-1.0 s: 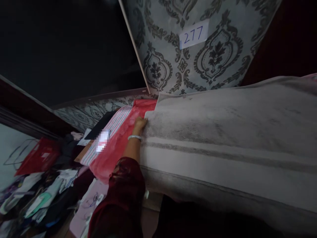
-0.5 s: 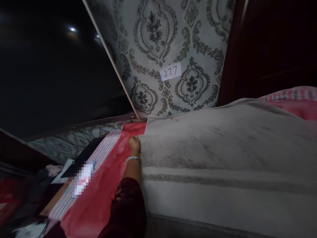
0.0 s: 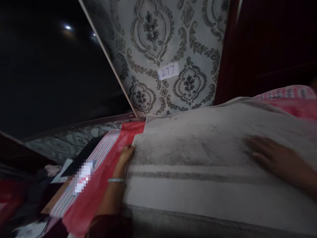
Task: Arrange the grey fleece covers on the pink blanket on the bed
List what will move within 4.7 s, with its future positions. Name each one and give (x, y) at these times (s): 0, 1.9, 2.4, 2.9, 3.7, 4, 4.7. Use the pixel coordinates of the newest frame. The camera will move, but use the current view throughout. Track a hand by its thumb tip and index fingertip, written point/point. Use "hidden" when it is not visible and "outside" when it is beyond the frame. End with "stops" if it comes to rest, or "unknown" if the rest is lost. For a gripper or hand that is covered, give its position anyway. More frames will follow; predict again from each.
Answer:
grey striped fleece cover: (213, 172) (200, 164) (202, 161) (203, 163) (216, 169) (205, 168) (213, 167)
left hand: (134, 145)/(134, 147) (140, 154)/(142, 146) (141, 152)/(143, 143) (160, 157)/(159, 147) (164, 155)/(163, 144) (200, 145)/(201, 136) (152, 133)/(149, 128)
right hand: (240, 154)/(231, 140) (221, 138)/(215, 128) outside outside (276, 150)/(268, 139) (212, 143)/(205, 134) (269, 119)/(270, 114)

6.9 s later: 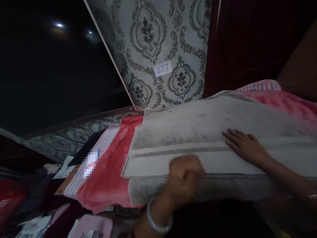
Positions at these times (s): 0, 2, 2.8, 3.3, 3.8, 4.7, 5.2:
grey striped fleece cover: (211, 147) (222, 146) (213, 147) (220, 148) (222, 149) (221, 147) (226, 146)
left hand: (193, 165)/(197, 178) (144, 129)/(141, 131) (166, 131)/(165, 128) (173, 135)/(167, 132) (176, 138)/(168, 132) (174, 140)/(169, 132) (179, 142)/(172, 132)
right hand: (226, 140)/(222, 132) (187, 129)/(183, 127) (196, 129)/(193, 125) (210, 128)/(206, 123) unknown

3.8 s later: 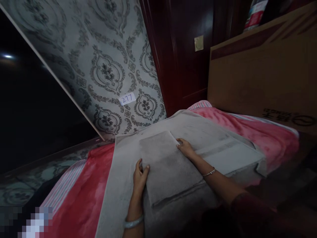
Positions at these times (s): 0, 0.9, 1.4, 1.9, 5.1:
grey striped fleece cover: (188, 165) (188, 163) (190, 161) (187, 164) (167, 165)
left hand: (149, 165)/(142, 159) (147, 167)/(142, 160) (152, 168)/(145, 158) (153, 151)/(149, 144) (144, 153)/(147, 150)

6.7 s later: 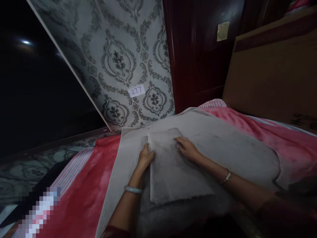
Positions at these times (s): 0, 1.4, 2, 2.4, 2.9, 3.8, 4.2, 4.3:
left hand: (153, 151)/(149, 144) (153, 142)/(152, 145) (150, 142)/(149, 142) (153, 153)/(154, 146) (155, 173)/(153, 159) (164, 141)/(157, 136) (154, 147)/(149, 142) (162, 152)/(157, 143)
right hand: (178, 146)/(173, 140) (173, 131)/(173, 132) (172, 131)/(172, 132) (173, 131)/(173, 132) (173, 131)/(172, 132) (172, 132)/(172, 133) (173, 130)/(172, 130) (172, 131)/(171, 127)

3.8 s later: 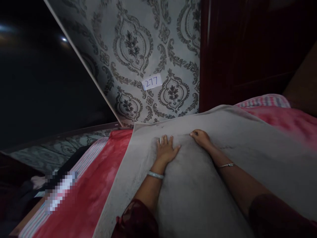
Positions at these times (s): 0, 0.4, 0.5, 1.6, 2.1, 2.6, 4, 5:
grey striped fleece cover: (191, 182) (186, 181) (188, 184) (184, 180) (177, 179) (160, 194) (168, 171) (166, 180)
left hand: (179, 146)/(171, 137) (164, 151)/(160, 143) (173, 161)/(169, 148) outside/(209, 208) (202, 214)/(209, 195) (147, 152)/(146, 142) (141, 162)/(137, 143) (139, 176)/(135, 164)
right hand: (191, 134)/(190, 135) (192, 132)/(190, 132) (191, 135)/(189, 129) (222, 194)/(218, 172) (229, 194)/(221, 178) unknown

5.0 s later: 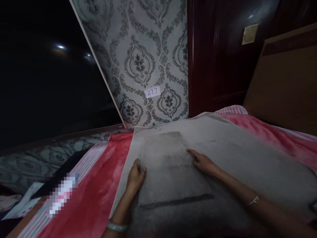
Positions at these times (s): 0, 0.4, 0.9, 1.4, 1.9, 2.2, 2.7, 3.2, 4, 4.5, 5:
left hand: (146, 167)/(141, 158) (161, 143)/(159, 136) (154, 143)/(148, 140) (148, 156)/(144, 151) (152, 180)/(149, 168) (144, 181)/(140, 168) (147, 167)/(146, 169) (146, 162)/(142, 161) (159, 143)/(157, 137) (155, 143)/(149, 139) (167, 172)/(163, 159)
right hand: (191, 161)/(185, 149) (166, 142)/(164, 135) (167, 144)/(166, 138) (177, 150)/(176, 144) (185, 170)/(181, 158) (195, 170)/(193, 156) (193, 165)/(190, 149) (190, 156)/(190, 146) (165, 143)/(163, 137) (166, 144)/(165, 138) (165, 165)/(161, 156)

